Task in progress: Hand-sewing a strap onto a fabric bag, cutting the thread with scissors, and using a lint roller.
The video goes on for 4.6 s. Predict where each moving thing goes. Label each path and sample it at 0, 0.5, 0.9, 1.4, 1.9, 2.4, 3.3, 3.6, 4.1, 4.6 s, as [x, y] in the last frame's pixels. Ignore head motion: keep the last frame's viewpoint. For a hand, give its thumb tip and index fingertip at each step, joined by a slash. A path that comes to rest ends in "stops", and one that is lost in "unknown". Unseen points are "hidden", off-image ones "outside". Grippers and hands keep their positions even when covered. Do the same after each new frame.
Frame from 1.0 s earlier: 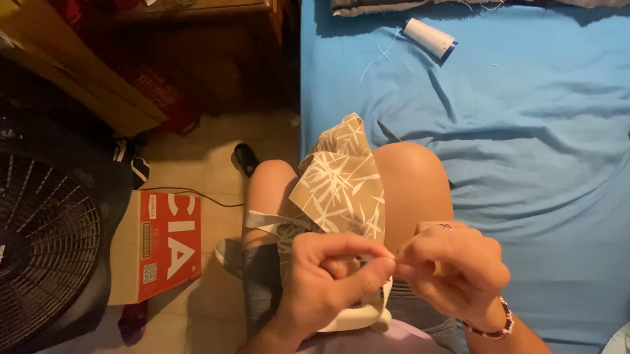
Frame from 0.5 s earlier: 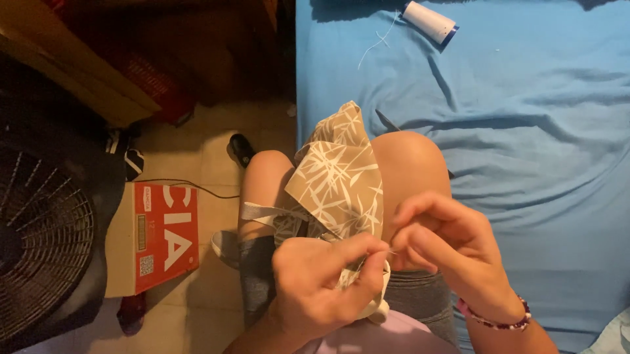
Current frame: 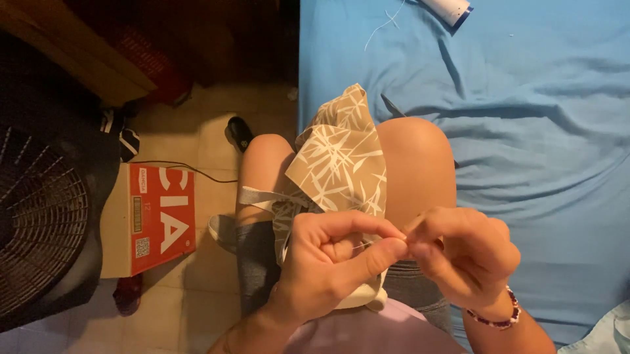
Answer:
white thread spool with blue ends: [446, 7] [446, 7] [446, 7] [446, 7] [446, 7] [446, 7] [446, 7] [446, 7] [444, 17] [446, 108]
sewing needle with white thread: [407, 239] [397, 229] [395, 247] [413, 232] [429, 214] [400, 223] [478, 184] [517, 106] [514, 80] [560, 70]
left hand: [399, 246]/[400, 246] [386, 237]/[386, 238] [387, 251]/[390, 250] [379, 241]/[379, 230] [358, 221]/[355, 232] [362, 216]/[347, 210] [377, 172]/[383, 148] [435, 92]/[436, 83] [421, 18]/[443, 7] [440, 127]/[437, 103]
right hand: [422, 242]/[423, 235] [415, 213]/[407, 218] [402, 252]/[407, 243] [431, 223]/[430, 226] [449, 206]/[451, 210] [426, 213]/[439, 215] [458, 186]/[462, 187] [534, 107]/[523, 118] [537, 78]/[542, 67] outside/[579, 52]

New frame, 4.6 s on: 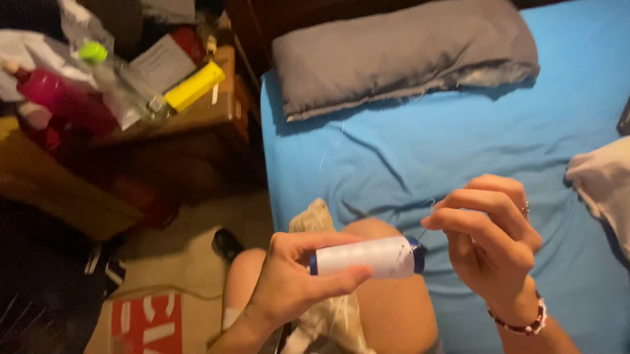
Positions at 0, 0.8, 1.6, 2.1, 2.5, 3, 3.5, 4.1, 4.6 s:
white thread spool with blue ends: [366, 259] outside [303, 349] [308, 344] outside [324, 333] [320, 311] [331, 335] outside
black-handled scissors: [350, 232] [350, 232] [350, 232] [350, 232] [416, 270] [373, 353] [354, 323] outside outside
sewing needle with white thread: [422, 232] outside [347, 344] [334, 332] hidden hidden hidden hidden hidden
loose piece of white thread: [332, 145] [332, 145] [332, 145] [332, 145] [332, 145] [332, 145] [340, 150] outside [344, 352]
left hand: [367, 273]/[363, 250] outside outside/[297, 325] [292, 350]/[305, 320] [299, 332]/[328, 307] [317, 318]/[336, 295] [313, 295]/[340, 289] [317, 316]/[348, 305] outside/[360, 324]
right hand: [459, 206]/[429, 219] [413, 347]/outside [419, 316]/[403, 279] [400, 246]/[393, 244] [418, 258]/[416, 243] [362, 211]/[337, 213] [354, 161]/[346, 162] [324, 348]/outside [357, 325]/[344, 342]

